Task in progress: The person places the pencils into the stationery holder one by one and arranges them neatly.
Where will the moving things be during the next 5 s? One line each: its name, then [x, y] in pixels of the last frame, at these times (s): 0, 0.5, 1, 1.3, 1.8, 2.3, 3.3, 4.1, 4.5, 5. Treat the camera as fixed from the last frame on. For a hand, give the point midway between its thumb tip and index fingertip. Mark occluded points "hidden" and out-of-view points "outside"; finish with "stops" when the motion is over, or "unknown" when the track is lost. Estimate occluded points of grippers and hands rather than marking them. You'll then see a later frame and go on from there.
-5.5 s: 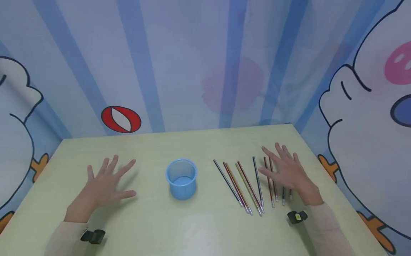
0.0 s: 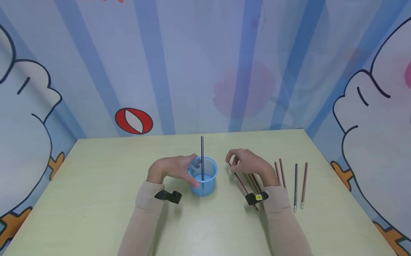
red striped pencil: [243, 186] [236, 173] [235, 154] [228, 149] [213, 164] stops
yellow striped pencil: [253, 188] [253, 188] [253, 188] [253, 188] [253, 188] [253, 188] [253, 188] [253, 188] [252, 189] [245, 187]
right hand: [227, 163] [233, 144] [246, 129] [239, 130] [215, 140] [212, 141] [227, 146] [236, 162] [232, 166] [227, 165]

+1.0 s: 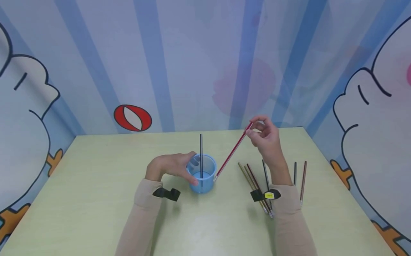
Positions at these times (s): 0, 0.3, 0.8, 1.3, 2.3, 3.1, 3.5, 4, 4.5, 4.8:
red striped pencil: [233, 151] [226, 147] [210, 162] stops
yellow striped pencil: [252, 188] [252, 188] [252, 188] [252, 188] [252, 188] [252, 188] [250, 187] [243, 184] [237, 175] [231, 163]
right hand: [245, 127] [238, 128] [214, 138] [211, 139] [226, 144] [235, 160] [231, 164] [226, 162] [226, 148] [235, 135]

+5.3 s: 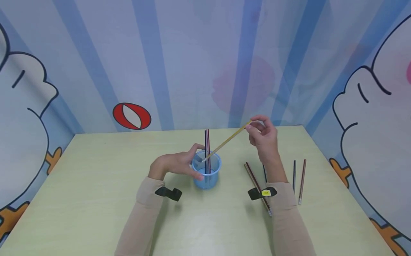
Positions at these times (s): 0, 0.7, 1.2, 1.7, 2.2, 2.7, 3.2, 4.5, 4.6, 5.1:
yellow striped pencil: [226, 142] [207, 156] stops
yellow striped pencil: [258, 189] [258, 189] [258, 189] [258, 189] [257, 188] [250, 186] [243, 182] [218, 156] [216, 155] [214, 155]
right hand: [244, 124] [211, 137] [218, 136] [235, 153] [236, 163] [231, 167] [225, 157] [221, 133] [218, 134] [227, 136]

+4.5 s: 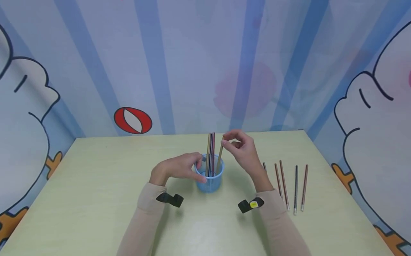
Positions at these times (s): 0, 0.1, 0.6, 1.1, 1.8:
right hand: [222, 138] [219, 139] [228, 141] [240, 160] [237, 165]

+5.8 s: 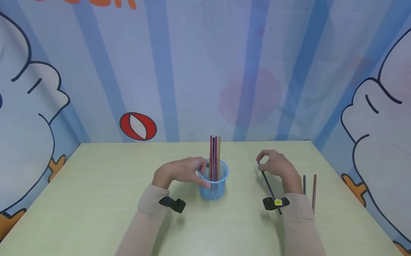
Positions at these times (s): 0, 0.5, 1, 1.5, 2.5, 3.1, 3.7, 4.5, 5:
dark blue striped pencil: [270, 189] [261, 173] [240, 148] [223, 163] [216, 164] stops
red striped pencil: [286, 196] [286, 196] [286, 196] [286, 196] [286, 196] [286, 196] [271, 195] [244, 170] [240, 151]
right hand: [253, 161] [251, 140] [250, 128] [224, 140] [267, 149] [272, 169] [254, 174] [239, 141] [249, 127]

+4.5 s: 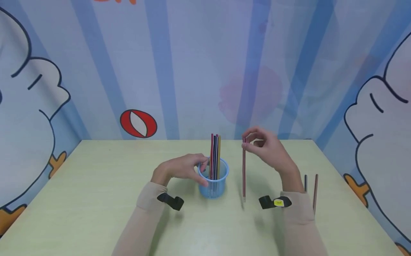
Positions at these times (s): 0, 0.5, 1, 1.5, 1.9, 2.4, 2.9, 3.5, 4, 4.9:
red striped pencil: [244, 169] [240, 149] [234, 152] [219, 161] [218, 161] [219, 161] stops
red striped pencil: [294, 193] [294, 193] [294, 193] [294, 193] [294, 193] [294, 193] [294, 193] [294, 193] [281, 193] [250, 164]
right hand: [240, 140] [250, 125] [241, 128] [220, 142] [219, 144] [223, 144] [257, 142] [275, 165] [263, 171] [251, 140]

